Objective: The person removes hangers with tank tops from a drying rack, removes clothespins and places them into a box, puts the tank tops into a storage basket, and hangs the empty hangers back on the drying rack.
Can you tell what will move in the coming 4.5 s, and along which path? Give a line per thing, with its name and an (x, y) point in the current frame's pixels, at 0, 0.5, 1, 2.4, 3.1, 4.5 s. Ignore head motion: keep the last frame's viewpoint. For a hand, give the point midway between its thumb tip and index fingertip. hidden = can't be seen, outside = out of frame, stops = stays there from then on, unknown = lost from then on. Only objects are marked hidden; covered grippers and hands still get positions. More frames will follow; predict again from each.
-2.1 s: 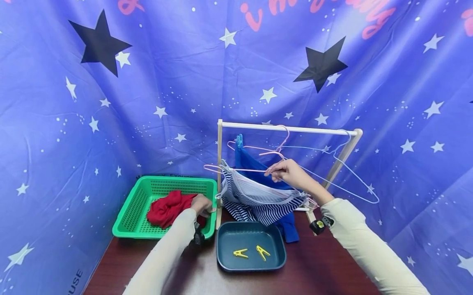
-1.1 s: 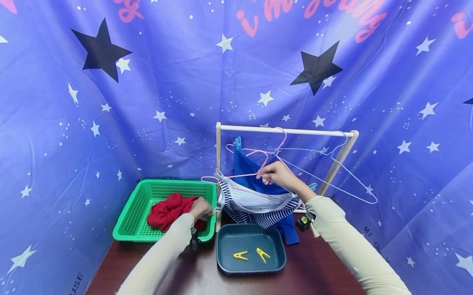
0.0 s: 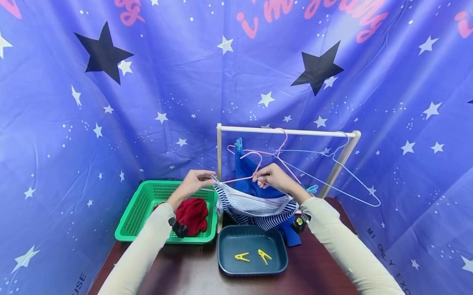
gray clothespin: (215, 179) (215, 181) (213, 181) (212, 183) (209, 179) (228, 191)
left hand: (221, 178) (221, 177) (218, 176) (217, 180) (212, 174) (234, 188)

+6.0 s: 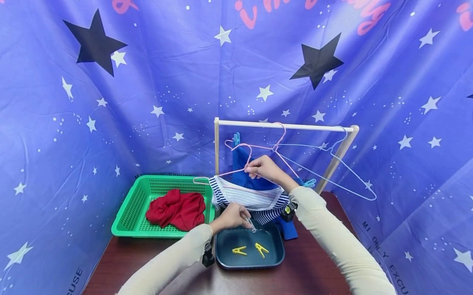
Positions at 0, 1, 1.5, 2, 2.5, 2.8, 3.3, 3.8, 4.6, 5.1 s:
pink hanger: (246, 170) (244, 172) (244, 172) (243, 172) (242, 173) (241, 174) (240, 175) (242, 180) (234, 185) (233, 186)
navy and white striped tank top: (250, 199) (248, 200) (248, 201) (247, 201) (247, 202) (246, 203) (246, 203) (248, 207) (226, 201) (223, 200)
gray clothespin: (251, 225) (250, 238) stops
left hand: (257, 225) (257, 237) (255, 241) (250, 241) (253, 240) (253, 239) (251, 237) (251, 235) (269, 210) (275, 220)
right hand: (252, 170) (250, 171) (250, 172) (250, 172) (248, 174) (248, 174) (247, 176) (249, 181) (240, 188) (237, 187)

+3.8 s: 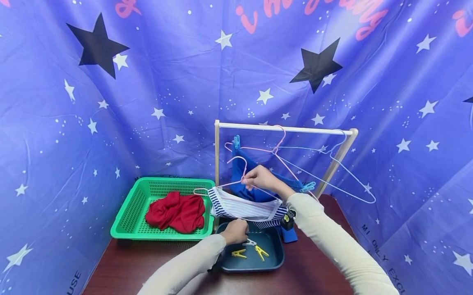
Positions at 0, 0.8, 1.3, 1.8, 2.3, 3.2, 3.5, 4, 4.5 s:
pink hanger: (242, 182) (234, 187) (232, 188) (229, 189) stops
navy and white striped tank top: (248, 209) (226, 203) (223, 203) (222, 201) (221, 201) stops
gray clothespin: hidden (267, 217) (266, 223) (258, 222) stops
left hand: (250, 237) (269, 213) (275, 223) (266, 223) (263, 224) stops
right hand: (249, 183) (240, 190) (237, 190) (235, 189) stops

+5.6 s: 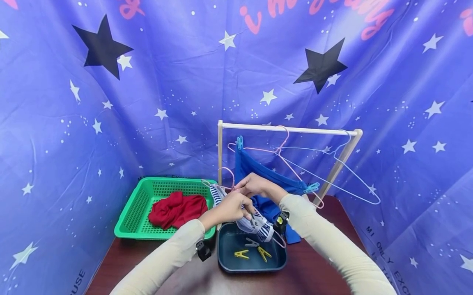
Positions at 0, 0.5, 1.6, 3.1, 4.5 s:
pink hanger: (234, 190) (237, 189) (245, 183) (248, 177) (247, 178)
navy and white striped tank top: (251, 224) (251, 220) (256, 211) (252, 203) (250, 205)
gray clothespin: (253, 217) (247, 214) (244, 206) (241, 221) (243, 232)
left hand: (259, 216) (251, 211) (250, 207) (247, 222) (247, 239)
right hand: (242, 192) (243, 191) (252, 183) (255, 177) (253, 178)

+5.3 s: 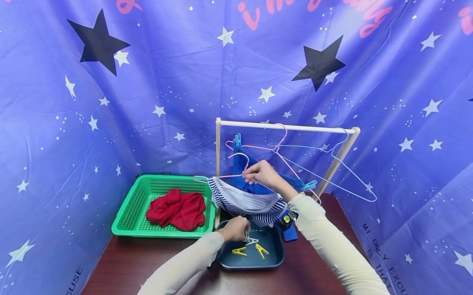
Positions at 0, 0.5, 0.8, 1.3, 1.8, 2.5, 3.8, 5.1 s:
left hand: (253, 238) (252, 238) (247, 237) (245, 239) (242, 234) (241, 234) (243, 235) (243, 215)

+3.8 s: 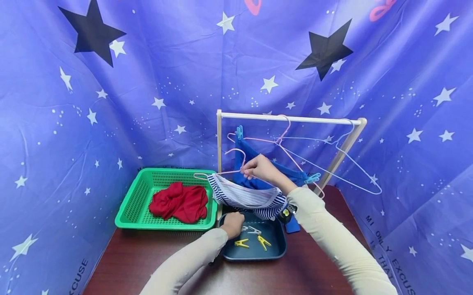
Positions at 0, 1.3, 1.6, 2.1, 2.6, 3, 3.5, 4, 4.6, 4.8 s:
pink hanger: (241, 172) (242, 173) (244, 172) (246, 171) (246, 171) (246, 171) (247, 171) (248, 170) (250, 172) (252, 172)
left hand: (245, 227) (246, 208) (235, 188) (221, 171) (220, 177) (220, 178) (220, 177) (218, 176) (212, 175) (211, 176)
right hand: (248, 172) (248, 174) (250, 172) (251, 170) (251, 170) (252, 170) (253, 169) (252, 170) (256, 170) (258, 170)

